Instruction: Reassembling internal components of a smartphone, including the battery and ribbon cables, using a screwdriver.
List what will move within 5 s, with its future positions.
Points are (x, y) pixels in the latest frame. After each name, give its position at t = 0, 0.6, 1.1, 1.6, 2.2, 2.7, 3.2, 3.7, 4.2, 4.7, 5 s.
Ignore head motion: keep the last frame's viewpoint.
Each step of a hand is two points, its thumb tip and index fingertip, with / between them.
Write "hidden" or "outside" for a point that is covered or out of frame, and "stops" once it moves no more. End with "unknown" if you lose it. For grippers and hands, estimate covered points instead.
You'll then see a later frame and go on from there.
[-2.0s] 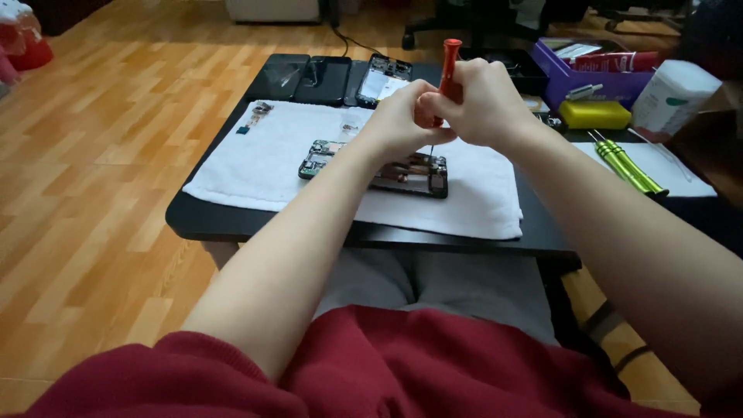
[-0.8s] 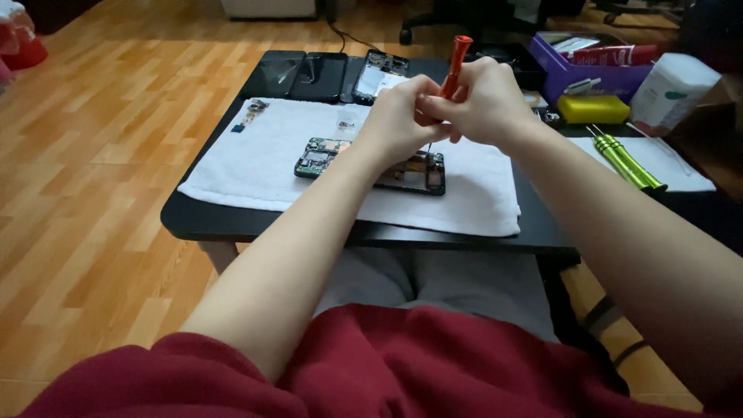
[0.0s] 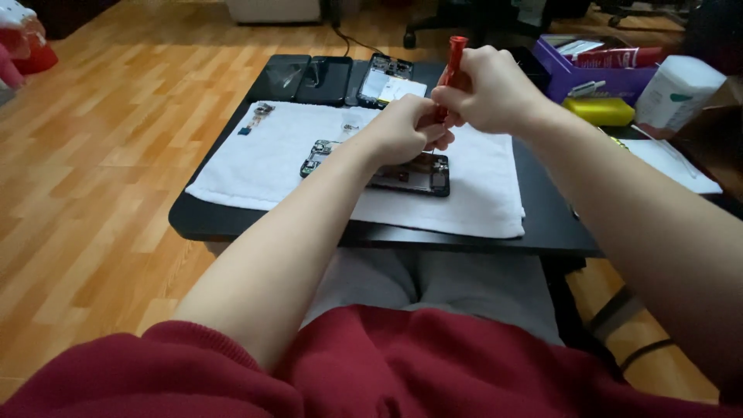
red screwdriver: (448, 84) (446, 84) (453, 84) (448, 85) (445, 94) (446, 87) (409, 57) (337, 101) (330, 102) (333, 103) (390, 77)
left hand: (445, 125)/(453, 131) (447, 131)/(451, 117) (448, 142)/(440, 122) (444, 167)/(430, 120) (443, 187)/(424, 103) (446, 184)/(427, 120) (287, 128)/(313, 106) (313, 152)/(313, 119) (312, 155)/(316, 119) (318, 153)/(320, 122) (345, 188)/(328, 119)
right hand: (435, 92)/(443, 95) (427, 93)/(445, 100) (437, 102)/(446, 105) (431, 99)/(451, 109) (434, 115)/(427, 113) (427, 107)/(449, 119) (391, 61)/(399, 89) (330, 117)/(334, 125) (325, 126)/(332, 134) (327, 126)/(348, 139) (367, 79)/(374, 108)

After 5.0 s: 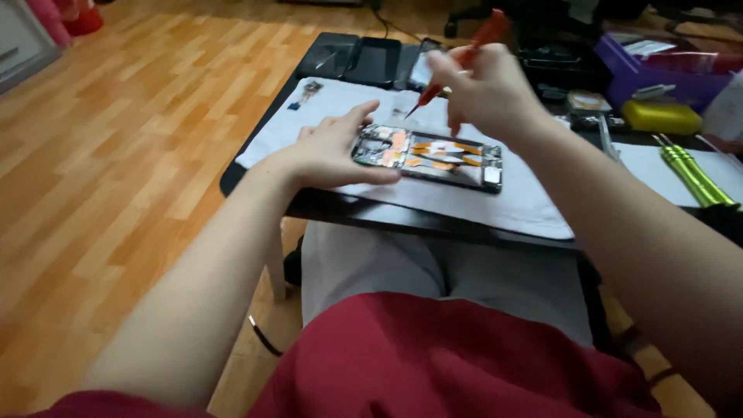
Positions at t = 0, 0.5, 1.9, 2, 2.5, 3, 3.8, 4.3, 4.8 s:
red screwdriver: (460, 63) (548, 151) (624, 148) (635, 133) (628, 149) (624, 152) (616, 156) stops
open smartphone with circuit board: (427, 158) (435, 161) (488, 167) stops
clear plastic screw box: (407, 110) (407, 110) (517, 97) (514, 99) (501, 95) stops
white battery with yellow edges: (455, 81) (455, 81) hidden hidden (451, 80) (460, 81) (518, 73) (500, 115) (514, 118)
left hand: (394, 174)/(379, 103) (407, 195)/(380, 115) (501, 115)/(508, 68) (501, 116)/(505, 72) (442, 75)/(419, 57) (463, 98)/(437, 58) (493, 86)/(489, 86) (475, 100)/(476, 102) (490, 97)/(496, 96)
right hand: (428, 64)/(430, 95) (501, 211)/(526, 171) (532, 199)/(562, 174) (545, 176)/(570, 171) (582, 169)/(581, 183) (579, 172)/(591, 180) (549, 79)/(533, 88) (510, 96)/(498, 105) (524, 133)/(537, 130)

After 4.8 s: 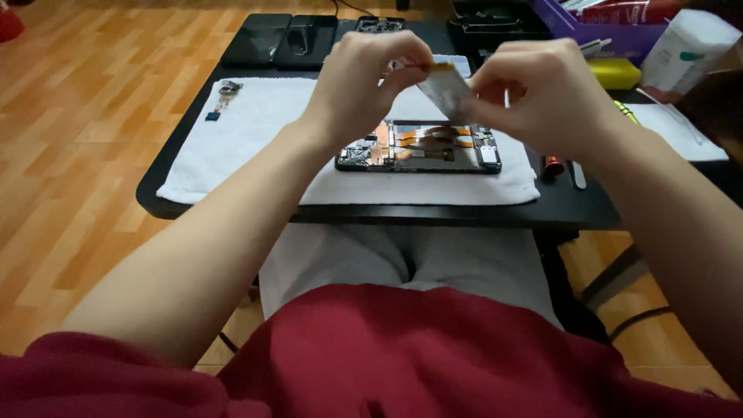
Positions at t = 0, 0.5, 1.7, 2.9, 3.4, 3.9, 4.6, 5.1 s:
open smartphone with circuit board: (418, 147) (418, 147) (415, 146) (400, 146) (393, 149) (396, 147) (394, 148) (409, 143)
white battery with yellow edges: (447, 93) (465, 129) (439, 142) (407, 146) (408, 147) (410, 144) (410, 139) (432, 140)
left hand: (423, 72)/(428, 70) (437, 99)/(439, 97) (371, 95)/(390, 94) (371, 123)/(386, 112) (370, 121)/(385, 112) (367, 120)/(385, 113) (366, 119)/(383, 115) (371, 112)/(387, 105)
right hand: (463, 108)/(475, 103) (500, 126)/(484, 126) (438, 169)/(420, 133) (402, 157)/(396, 121) (395, 153)/(389, 126) (382, 149)/(387, 143) (384, 142)/(397, 141) (440, 146)/(434, 107)

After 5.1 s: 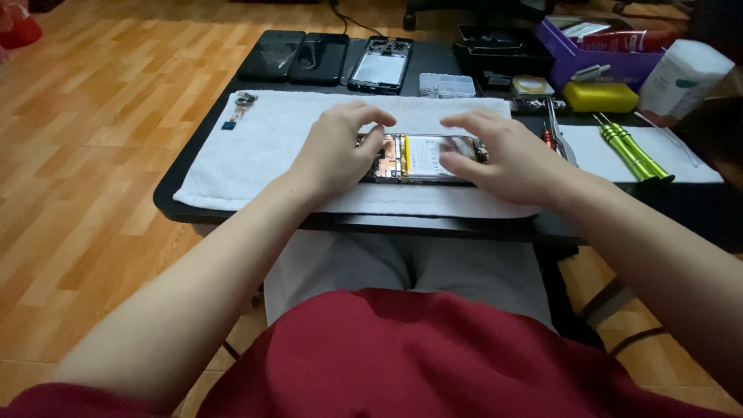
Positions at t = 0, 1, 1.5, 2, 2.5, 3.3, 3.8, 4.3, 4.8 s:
open smartphone with circuit board: (416, 159) (431, 159) (417, 160) (425, 153) stops
small flex cable with blue sensor: (233, 120) (233, 120) (233, 120) (233, 120) (284, 124) (383, 133) (398, 140) (401, 158) (400, 159)
left hand: (380, 129)/(395, 123) (417, 163)/(413, 157) (416, 154)/(414, 148) (411, 157)/(412, 152) (240, 124)/(222, 113) (381, 136)/(388, 125) (401, 129)/(398, 119) (406, 148)/(405, 136) (405, 149)/(406, 137)
right hand: (445, 163)/(440, 125) (466, 170)/(464, 146) (412, 163)/(418, 129) (408, 162)/(419, 133) (416, 157)/(405, 124) (400, 135)/(392, 129) (408, 144)/(404, 145) (421, 165)/(409, 167) (416, 172)/(408, 176)

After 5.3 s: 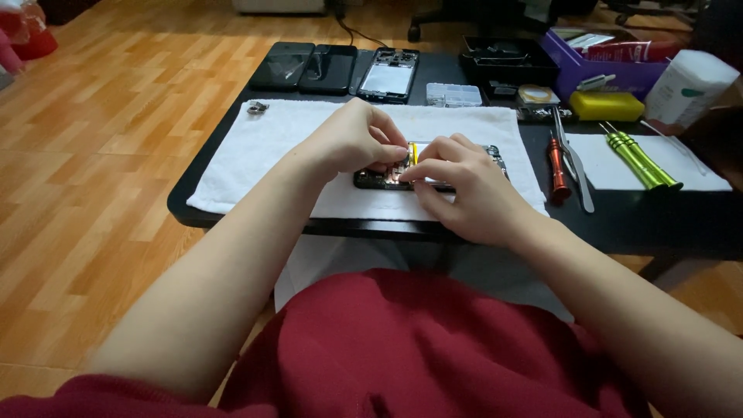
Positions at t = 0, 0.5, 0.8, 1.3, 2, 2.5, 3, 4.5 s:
small black camera module: (255, 110) (255, 110) (255, 110) (255, 110) (259, 108) (290, 98) (379, 152) (425, 146)
left hand: (407, 159)/(407, 148) (396, 143)/(398, 132) (360, 113)/(367, 102) (354, 124)/(356, 116) (257, 118)/(254, 104) (299, 100)/(296, 103) (377, 154)/(381, 148) (416, 147)/(421, 145)
right hand: (416, 186)/(406, 184) (419, 181)/(412, 188) (422, 177)/(414, 187) (418, 180)/(415, 188) (416, 179)/(413, 185) (416, 180)/(407, 184) (417, 177)/(411, 183) (600, 103)/(593, 104)

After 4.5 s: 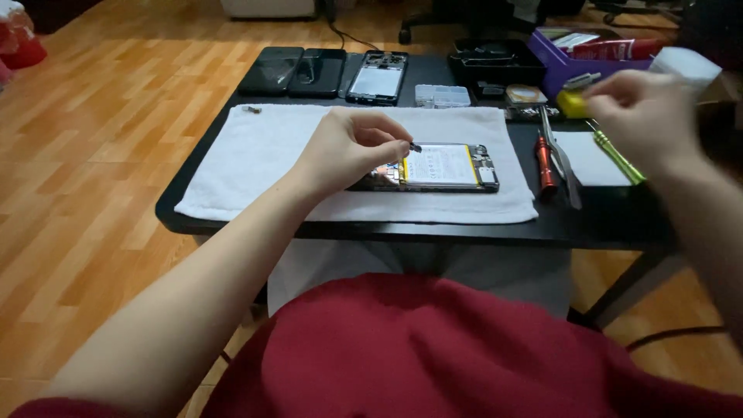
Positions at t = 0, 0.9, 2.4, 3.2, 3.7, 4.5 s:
small black camera module: (414, 147) (462, 122) (429, 132) (435, 188) (432, 191) (426, 193)
white cotton swab: hidden (559, 166) (483, 206) (478, 220) (473, 190) (463, 174)
left hand: (408, 148)/(412, 146) (459, 133)/(452, 124) (418, 131)/(434, 119) (439, 191)/(446, 175) (422, 182)/(449, 180) (417, 180)/(441, 176)
right hand: (588, 100)/(582, 101) (555, 150)/(566, 157) (473, 167)/(465, 163) (481, 223)/(482, 220) (485, 197)/(479, 193) (440, 182)/(442, 178)

